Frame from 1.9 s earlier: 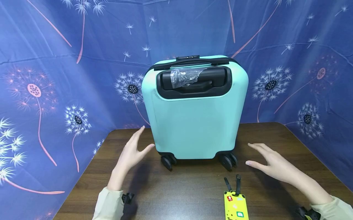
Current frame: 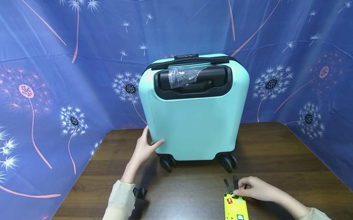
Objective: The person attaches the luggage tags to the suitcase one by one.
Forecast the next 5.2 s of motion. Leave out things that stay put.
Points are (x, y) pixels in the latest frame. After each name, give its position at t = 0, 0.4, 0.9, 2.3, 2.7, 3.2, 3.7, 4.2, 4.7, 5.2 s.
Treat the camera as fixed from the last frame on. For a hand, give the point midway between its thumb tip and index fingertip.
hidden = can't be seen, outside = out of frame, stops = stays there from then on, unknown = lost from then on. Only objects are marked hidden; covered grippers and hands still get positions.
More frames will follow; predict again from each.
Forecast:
yellow luggage tag with black strap: (236, 208) (236, 208) (237, 208) (243, 195) (247, 185) (251, 176) (253, 163) (256, 154) (256, 142) (252, 126)
right hand: (242, 195) (241, 198) (241, 196) (244, 180) (250, 170) (257, 160) (262, 150) (266, 139) (268, 125) (264, 107)

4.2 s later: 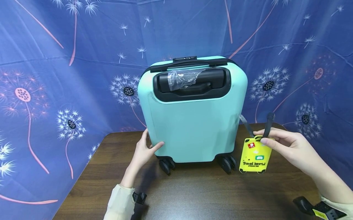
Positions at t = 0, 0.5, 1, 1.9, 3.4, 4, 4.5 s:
yellow luggage tag with black strap: (255, 155) (255, 143) (252, 127) (236, 99) (212, 85) (210, 85) (209, 83)
right hand: (265, 139) (266, 126) (262, 108) (243, 76) (214, 62) (210, 63) (205, 63)

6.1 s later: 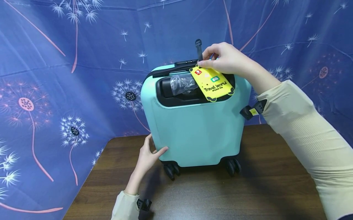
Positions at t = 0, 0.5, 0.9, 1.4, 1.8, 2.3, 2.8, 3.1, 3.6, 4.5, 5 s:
left hand: (164, 140) (164, 140) (164, 140) (164, 142) (161, 141) (152, 133) (145, 125) (142, 121) (138, 112) (144, 74) (161, 56)

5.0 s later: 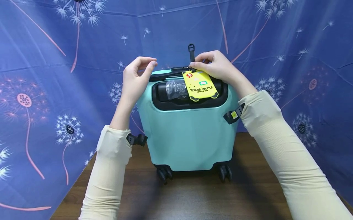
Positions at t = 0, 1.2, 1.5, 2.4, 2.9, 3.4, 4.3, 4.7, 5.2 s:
left hand: (158, 60) (187, 60) (185, 66) (186, 58) (190, 57) (190, 61) (194, 63) stops
right hand: (194, 64) (195, 64) (195, 64) (194, 67) (195, 64) (196, 59) stops

